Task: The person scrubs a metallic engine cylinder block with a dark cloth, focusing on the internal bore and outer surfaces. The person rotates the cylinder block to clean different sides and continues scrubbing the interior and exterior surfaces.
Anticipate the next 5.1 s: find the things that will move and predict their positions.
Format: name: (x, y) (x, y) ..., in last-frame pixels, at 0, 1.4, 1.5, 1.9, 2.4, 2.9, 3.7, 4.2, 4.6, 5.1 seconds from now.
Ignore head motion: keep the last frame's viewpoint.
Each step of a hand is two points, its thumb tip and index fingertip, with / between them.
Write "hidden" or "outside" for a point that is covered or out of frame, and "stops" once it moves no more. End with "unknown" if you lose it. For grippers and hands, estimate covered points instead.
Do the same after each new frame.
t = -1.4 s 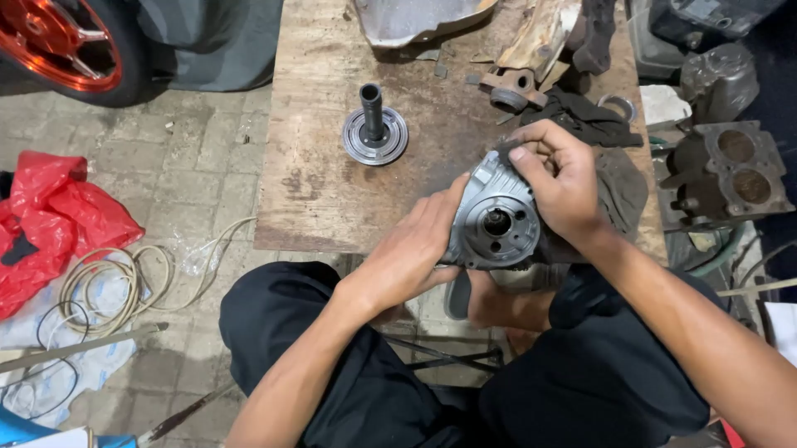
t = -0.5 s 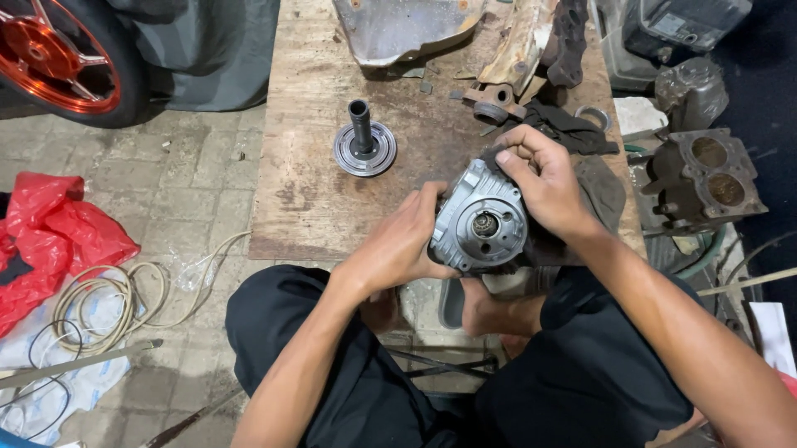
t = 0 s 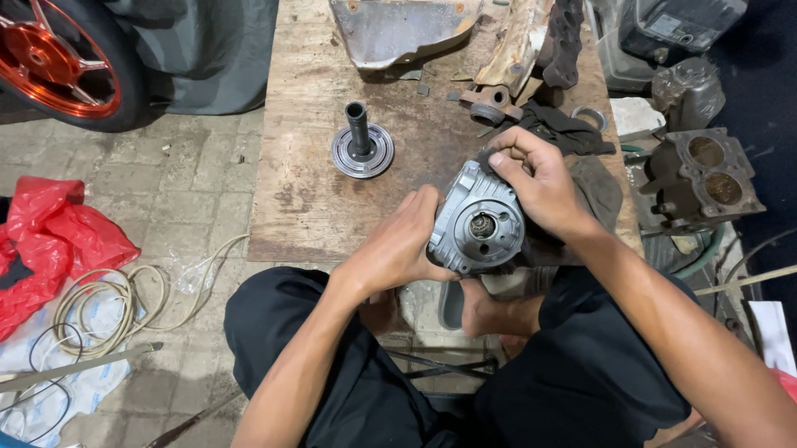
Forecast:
silver engine cylinder block: (478, 221) (464, 204) (463, 206) (461, 208) (462, 209) (460, 207) stops
small dark abrasive cloth: (487, 159) (464, 170) (455, 167) (448, 188) (454, 187) (446, 199) (451, 210) (463, 227) (460, 223) (450, 208)
left hand: (446, 280)/(438, 211) (465, 257)/(428, 206) stops
right hand: (494, 157)/(485, 154) (470, 169)/(470, 162) (459, 173)/(458, 164) (454, 187)/(456, 179) (461, 185)/(464, 179) (450, 200)/(450, 196) (456, 211)/(462, 206) (469, 225)/(475, 224) (466, 222)/(473, 218) (452, 209)/(458, 206)

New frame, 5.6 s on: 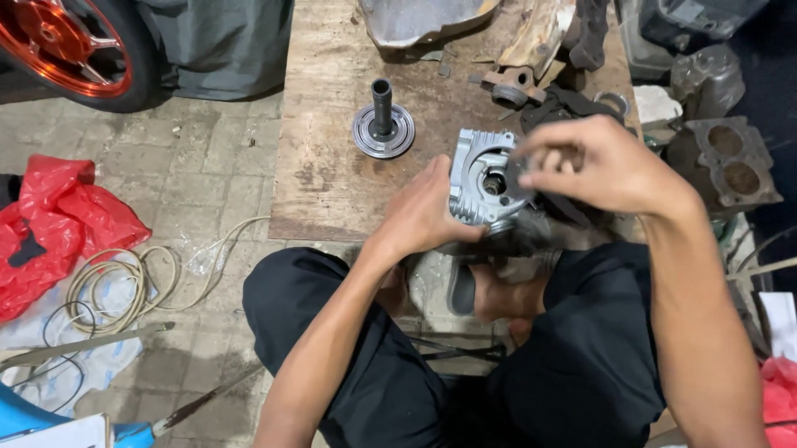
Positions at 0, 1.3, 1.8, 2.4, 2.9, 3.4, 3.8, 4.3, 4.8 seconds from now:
silver engine cylinder block: (488, 183) (494, 182) (492, 181) (493, 182) (499, 178) (507, 180) (509, 181) (504, 180) (500, 183)
small dark abrasive cloth: (518, 178) (506, 201) (498, 203) (492, 200) (578, 114) (573, 141) (573, 141) hidden hidden
small dark abrasive cloth: hidden hidden hidden hidden (574, 180) (581, 180) (591, 157) (576, 125) (548, 127)
left hand: (481, 238)/(450, 180) (490, 234)/(458, 183) (494, 235)/(463, 180) (486, 235)/(460, 176) (482, 232)/(458, 176) (488, 236)/(467, 174) (492, 237)/(470, 175) (487, 234)/(465, 174) (487, 237)/(458, 180)
right hand: (527, 186)/(513, 165) (509, 201)/(524, 202) (504, 202)/(514, 201) (504, 205)/(504, 192) (591, 108)/(594, 109) (594, 192)/(587, 168) (600, 165)/(603, 162) (583, 131)/(573, 120) (550, 136)/(544, 114)

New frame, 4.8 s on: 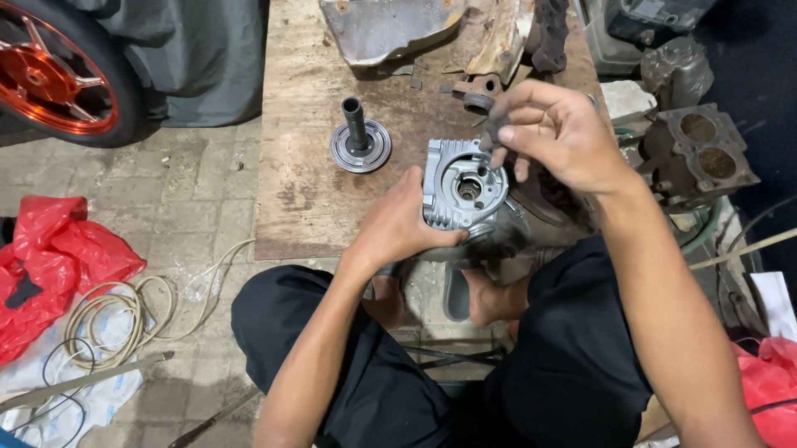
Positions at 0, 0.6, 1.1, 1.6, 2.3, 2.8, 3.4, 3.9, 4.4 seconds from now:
small dark abrasive cloth: (496, 131) (485, 147) (476, 156) (471, 171) (460, 148) (455, 146) (453, 144) (456, 140) (447, 159)
left hand: (460, 239)/(429, 187) (466, 235)/(426, 192) (464, 234)/(425, 190) (460, 190)/(436, 150) (453, 154)/(447, 150) (457, 153)/(453, 152) (456, 156)/(442, 140) (444, 149)/(448, 147) (438, 161)/(441, 166)
right hand: (504, 139)/(496, 118) (488, 148)/(484, 137) (488, 160)/(473, 137) (480, 176)/(478, 158) (474, 153)/(466, 139) (467, 140)/(455, 138) (466, 152)/(458, 131) (462, 142)/(462, 125) (454, 161)/(450, 156)

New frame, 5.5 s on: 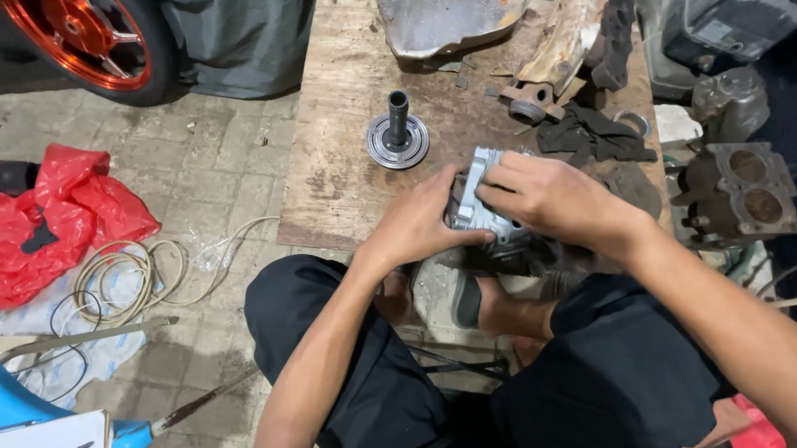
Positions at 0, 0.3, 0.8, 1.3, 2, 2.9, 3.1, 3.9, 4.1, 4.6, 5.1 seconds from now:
small dark abrasive cloth: (481, 189) (480, 182) (485, 180) (493, 168) (496, 161) (495, 169) (510, 164) (488, 173) (474, 191) (491, 171) (476, 187)
right hand: (485, 194)/(485, 196) (488, 189)/(489, 188) (497, 189)/(500, 186) (496, 178)/(501, 177) (497, 176)/(503, 172) (506, 168)/(499, 155) (514, 171)/(510, 154) (498, 175)/(498, 179) (483, 198)/(481, 195) (497, 174)/(499, 179) (480, 192)/(482, 193)

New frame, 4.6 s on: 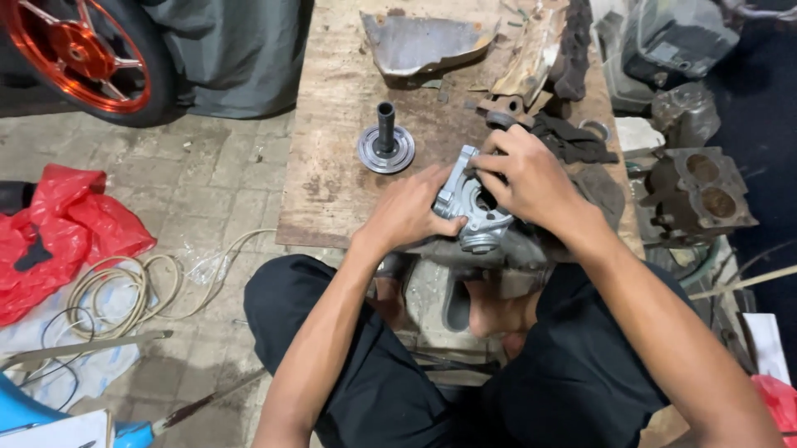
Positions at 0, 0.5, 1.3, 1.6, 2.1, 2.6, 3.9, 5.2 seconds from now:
small dark abrasive cloth: (474, 167) (462, 182) (468, 183) (476, 163) (461, 186) (478, 158) (468, 178) (479, 163)
left hand: (465, 227)/(457, 170) (464, 224)/(454, 171) (464, 225)/(459, 168) (464, 222)/(457, 167) (458, 194)/(459, 166) (460, 194)/(458, 166) (475, 219)/(462, 169) (473, 219)/(456, 171)
right hand: (480, 169)/(482, 174) (466, 187)/(467, 187) (468, 187)/(474, 189) (484, 168)/(482, 164) (468, 189)/(468, 191) (482, 162)/(487, 161) (470, 182)/(477, 184) (482, 170)/(487, 166)

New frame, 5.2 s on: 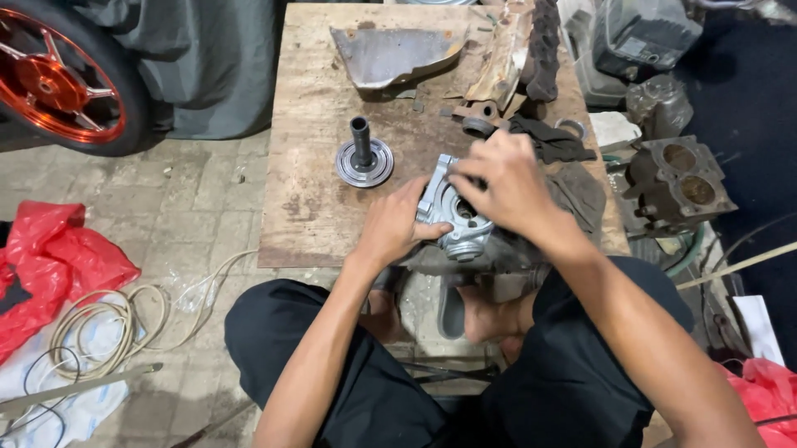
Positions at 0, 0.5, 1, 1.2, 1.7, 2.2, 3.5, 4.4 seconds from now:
small dark abrasive cloth: (452, 172) (458, 165) (442, 190) (451, 173) (464, 169) (456, 172) (448, 182) (445, 184)
right hand: (456, 179)/(460, 174) (462, 174)/(464, 168) (444, 195)/(446, 197) (454, 181)/(455, 173) (465, 172)/(465, 168) (461, 181)/(460, 173) (449, 186)/(451, 186) (446, 191)/(447, 190)

